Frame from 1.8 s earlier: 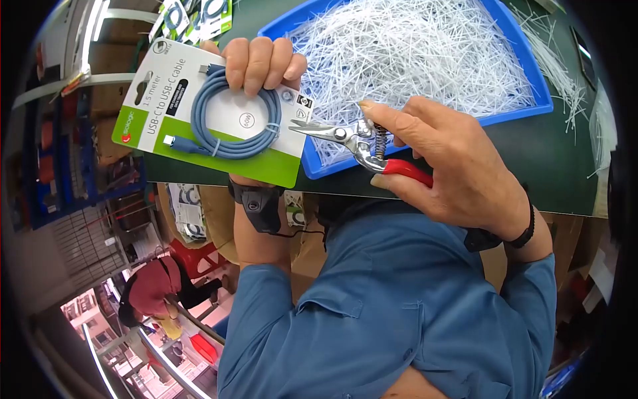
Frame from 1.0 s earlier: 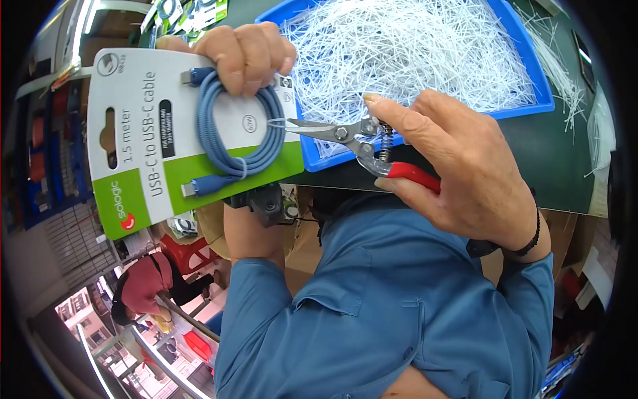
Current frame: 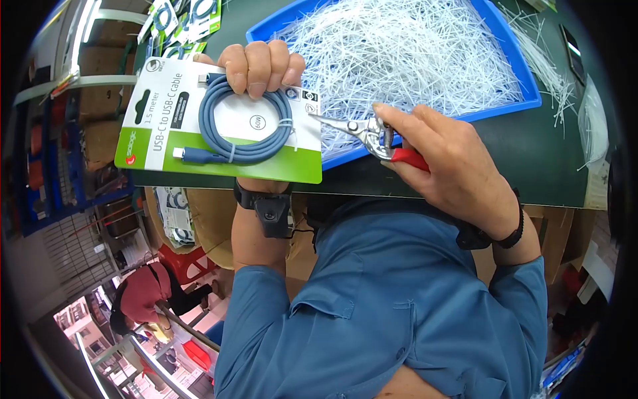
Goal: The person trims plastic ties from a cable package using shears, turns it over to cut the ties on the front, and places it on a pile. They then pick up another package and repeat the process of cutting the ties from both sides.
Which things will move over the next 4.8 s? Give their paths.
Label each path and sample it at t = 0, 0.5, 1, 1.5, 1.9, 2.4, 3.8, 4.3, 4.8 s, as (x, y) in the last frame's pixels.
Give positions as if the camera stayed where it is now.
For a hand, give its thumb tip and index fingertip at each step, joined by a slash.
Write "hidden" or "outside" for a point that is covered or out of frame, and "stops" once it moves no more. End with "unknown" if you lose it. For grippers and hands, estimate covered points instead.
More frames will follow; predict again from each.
red-handled metal shears: (369, 133) (373, 80) (385, 90) (403, 70) (423, 51) (420, 51) (365, 79) (369, 80) (402, 112)
carded blue USB-C cable package: (221, 120) (256, 102) (250, 103) (177, 177) (210, 229) hidden hidden hidden hidden
carded blue USB-C cable package: hidden hidden (178, 58) (178, 58) (178, 58) (178, 58) (272, 70) (279, 69) (306, 70)
left hand: (208, 49)/(235, 94) (240, 35)/(286, 68) (234, 47)/(264, 74) (152, 136)/(172, 162) (154, 246)/(168, 236) (164, 102)/(153, 86) (239, 72)/(248, 49) (256, 76)/(269, 48) (276, 61)/(292, 46)
right hand: (397, 163)/(375, 108) (355, 123)/(373, 85) (363, 131)/(373, 100) (385, 117)/(390, 87) (403, 72)/(410, 42) (397, 79)/(398, 26) (390, 123)/(374, 49) (391, 121)/(376, 51) (422, 153)/(414, 93)

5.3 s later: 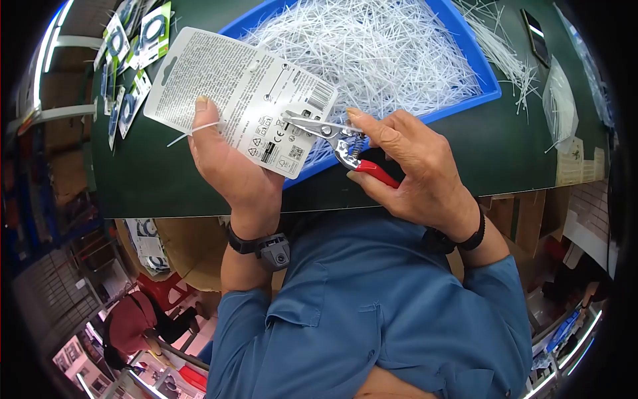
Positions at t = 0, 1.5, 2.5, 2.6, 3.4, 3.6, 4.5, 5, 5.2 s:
red-handled metal shears: (341, 138) (318, 142) (323, 113) (301, 139) (275, 167) (282, 168) (315, 127) (328, 124) (336, 118)
carded blue USB-C cable package: (244, 102) (247, 85) (175, 111) (150, 156) (144, 179) (146, 188) (212, 160) (216, 167) (219, 180)
left hand: (198, 102)/(227, 74) (198, 110)/(227, 71) (134, 98)/(161, 77) (135, 104)/(157, 132) (109, 99)/(157, 145) (111, 100)/(171, 153) (165, 84)/(223, 124) (173, 93)/(229, 133) (165, 96)/(226, 141)
right hand: (367, 170)/(348, 112) (353, 177)/(333, 114) (352, 154)/(332, 82) (342, 169)/(310, 104) (326, 188)/(279, 141) (325, 192)/(284, 146) (305, 165)/(311, 116) (301, 180)/(307, 134) (304, 182)/(307, 139)

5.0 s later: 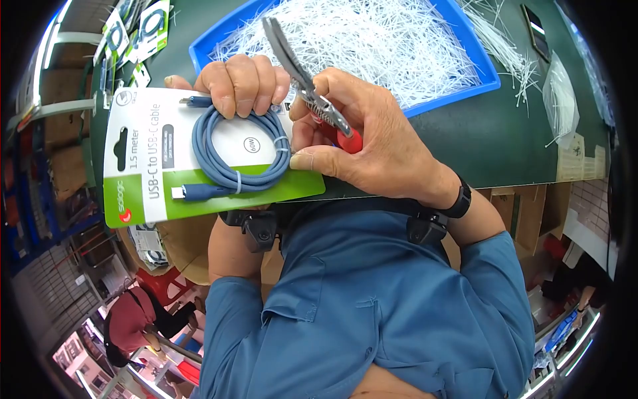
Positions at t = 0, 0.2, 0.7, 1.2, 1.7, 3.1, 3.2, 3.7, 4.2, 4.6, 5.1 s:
red-handled metal shears: (321, 108) (329, 101) (373, 57) (369, 52) (379, 61) (315, 94) (315, 93) (319, 90) (320, 91) (329, 91) (354, 105)
carded blue USB-C cable package: (207, 152) (210, 163) (143, 243) hidden hidden hidden hidden hidden hidden hidden hidden
carded blue USB-C cable package: (140, 77) (140, 77) (140, 77) (140, 77) (128, 80) (162, 103) (193, 99) (230, 92) (231, 93) (229, 85) (261, 90)
left hand: (167, 79)/(221, 116) (159, 82)/(218, 124) (103, 229)/(136, 230) (110, 171)/(107, 170) (139, 90)/(127, 80) (130, 114)/(142, 90) (160, 108)/(171, 84) (200, 103)/(209, 73) (208, 111)/(212, 79) (212, 106)/(220, 76) (234, 89)/(246, 71)
right hand: (294, 164)/(299, 117) (296, 166)/(300, 122) (370, 77)/(362, 47) (355, 77)/(351, 44) (368, 84)/(362, 41) (346, 141)/(325, 61) (345, 142)/(325, 66) (347, 132)/(328, 60) (353, 132)/(331, 63) (357, 136)/(339, 65) (375, 144)/(367, 87)

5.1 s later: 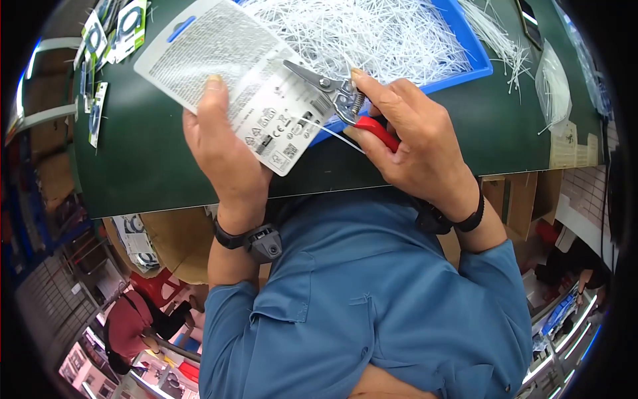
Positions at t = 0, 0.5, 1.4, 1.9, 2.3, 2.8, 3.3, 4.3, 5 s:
red-handled metal shears: (339, 94) (327, 122) (331, 113) (293, 118) (272, 126) (286, 111) (338, 71) (237, 150) (255, 128)
carded blue USB-C cable package: (237, 82) (217, 86) (220, 75) (198, 78) (178, 79) (209, 60) (209, 38) (94, 181) (130, 160)
left hand: (208, 83)/(221, 63) (175, 96)/(204, 66) (186, 80)/(200, 53) (143, 118)/(171, 64) (142, 135)/(166, 74) (164, 95)/(199, 48) (176, 65)/(192, 40) (93, 95)/(126, 153) (157, 71)/(156, 143)
right hand: (362, 134)/(352, 74) (350, 158)/(333, 96) (354, 151)/(345, 92) (332, 162)/(306, 87) (313, 171)/(280, 95) (321, 153)/(297, 83) (352, 128)/(352, 44) (294, 180)/(231, 121) (317, 139)/(250, 95)

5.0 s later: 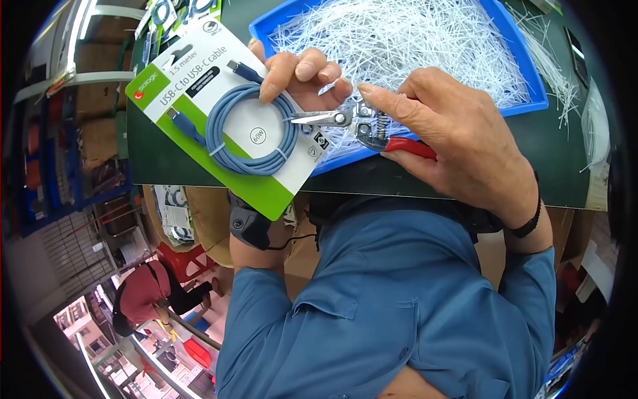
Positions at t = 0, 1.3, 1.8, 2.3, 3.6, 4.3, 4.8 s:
red-handled metal shears: (355, 120) (404, 102) (427, 73) (464, 50) (461, 35) (432, 68) (470, 44)
carded blue USB-C cable package: (231, 118) (280, 122) (289, 130) (183, 232) hidden hidden hidden
carded blue USB-C cable package: (159, 81) (159, 81) (159, 81) (159, 81) (148, 70) (306, 50) (400, 36)
left hand: (260, 45)/(256, 110) (287, 39)/(308, 109) (295, 50)/(312, 113) (159, 212)/(183, 221) (154, 81)/(146, 81) (265, 53)/(277, 35) (337, 30)/(361, 2)
right hand: (405, 142)/(363, 88) (391, 145)/(401, 82) (403, 103)/(421, 60) (454, 71)/(464, 38) (460, 66)/(458, 20) (434, 121)/(429, 42) (439, 96)/(430, 39)

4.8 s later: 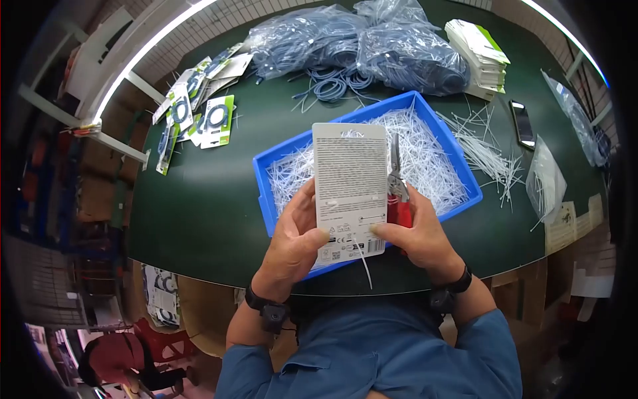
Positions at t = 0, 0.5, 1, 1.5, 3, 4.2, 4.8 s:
red-handled metal shears: (397, 187) (393, 190) (366, 215) (362, 215) (372, 248) (350, 238) (364, 234)
carded blue USB-C cable package: (350, 192) (337, 198) (300, 203) (302, 206) (307, 206) (310, 201) (316, 188)
left hand: (310, 204)/(327, 173) (320, 206)/(328, 187) (279, 199)/(285, 181) (290, 210)/(294, 192) (288, 203)/(295, 193) (299, 209)/(294, 180) (313, 204)/(309, 176)
right hand: (372, 228)/(372, 187) (375, 228)/(373, 186) (375, 243)/(376, 198) (373, 244)/(372, 200) (383, 272)/(380, 232) (364, 264)/(360, 221) (375, 261)/(376, 219)

